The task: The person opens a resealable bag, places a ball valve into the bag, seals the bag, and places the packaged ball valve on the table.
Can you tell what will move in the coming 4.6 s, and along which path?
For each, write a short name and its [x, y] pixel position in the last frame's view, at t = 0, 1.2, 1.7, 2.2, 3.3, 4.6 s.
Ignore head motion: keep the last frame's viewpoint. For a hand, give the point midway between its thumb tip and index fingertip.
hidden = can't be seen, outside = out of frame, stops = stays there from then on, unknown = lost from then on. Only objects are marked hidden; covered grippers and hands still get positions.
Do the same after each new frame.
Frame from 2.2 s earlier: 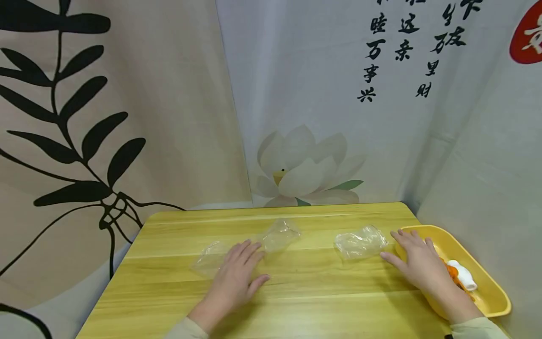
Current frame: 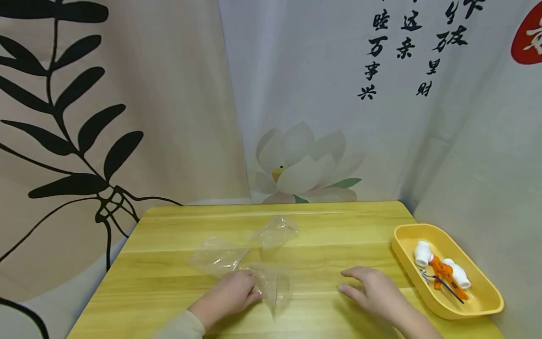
clear resealable plastic bag: [269, 286] [266, 283] [276, 267] [280, 270] [292, 279] [293, 285]
left hand: [252, 297] [277, 265] [273, 264] [270, 265] [280, 279] [275, 298]
right hand: [335, 281] [319, 289] [312, 287] [310, 281] [308, 285] [304, 292]

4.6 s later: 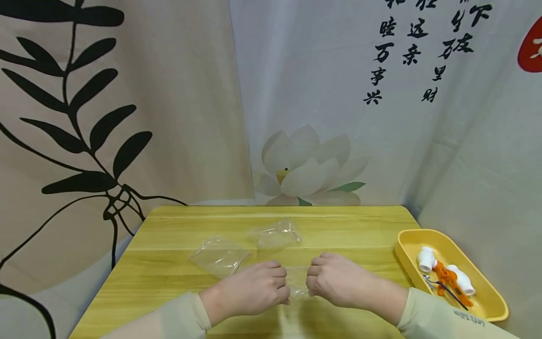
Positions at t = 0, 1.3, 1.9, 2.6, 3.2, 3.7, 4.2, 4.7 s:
left hand: [279, 298] [279, 295] [279, 296] [282, 297] [281, 290] [284, 282] stops
right hand: [308, 293] [310, 293] [309, 290] [309, 289] [303, 290] [300, 284] [297, 285] [301, 280]

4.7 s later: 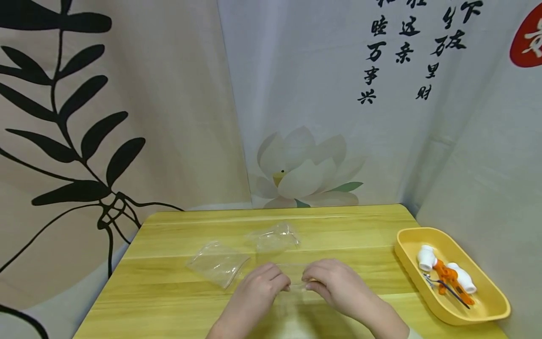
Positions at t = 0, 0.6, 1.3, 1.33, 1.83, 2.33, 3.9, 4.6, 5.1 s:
clear resealable plastic bag: [294, 287] [286, 291] [278, 287] [278, 287] [274, 288] [273, 288] [270, 287] [274, 277] [275, 278]
left hand: [280, 289] [279, 289] [273, 284] [273, 284] [269, 283] [267, 285] [266, 283] [271, 274] [270, 275]
right hand: [300, 285] [302, 284] [377, 269] [383, 268] [439, 285] [436, 290] [443, 290] [438, 273] [443, 264]

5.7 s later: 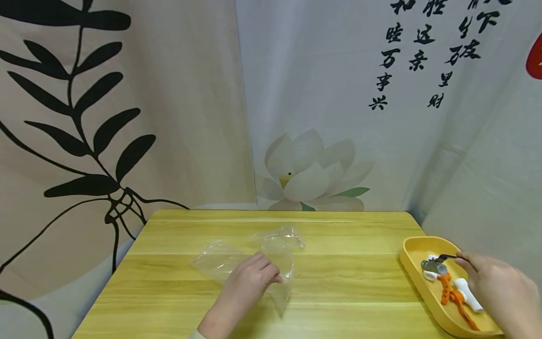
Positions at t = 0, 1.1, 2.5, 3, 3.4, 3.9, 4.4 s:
clear resealable plastic bag: [280, 282] [281, 283] [286, 283] [288, 285] [288, 286] [289, 288] [291, 291]
metal ball valve with blue handle: [435, 266] [396, 239] [329, 240] [308, 247] [298, 258] [295, 267] [295, 280]
left hand: [275, 279] [277, 279] [281, 279] [284, 280] [284, 282] [287, 282] [293, 284]
right hand: [453, 259] [422, 233] [352, 232] [323, 237] [307, 246] [297, 256] [290, 269]

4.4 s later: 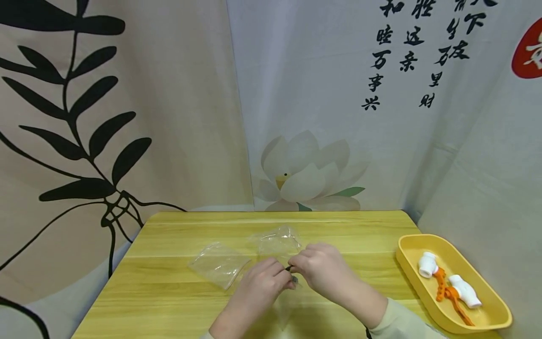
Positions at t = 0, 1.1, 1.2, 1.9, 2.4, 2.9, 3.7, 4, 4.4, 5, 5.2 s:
metal ball valve with blue handle: [290, 279] [289, 296] [289, 296] [287, 300] [286, 299] [287, 297] stops
left hand: [289, 283] [294, 284] [293, 284] [289, 287] [286, 287] [287, 284] [278, 279] [278, 280] [274, 276] [266, 274] [272, 273]
right hand: [286, 268] [293, 277] [292, 276] [293, 271] [292, 283] [294, 281] [304, 271] [302, 274] [304, 272] [306, 271] [307, 269]

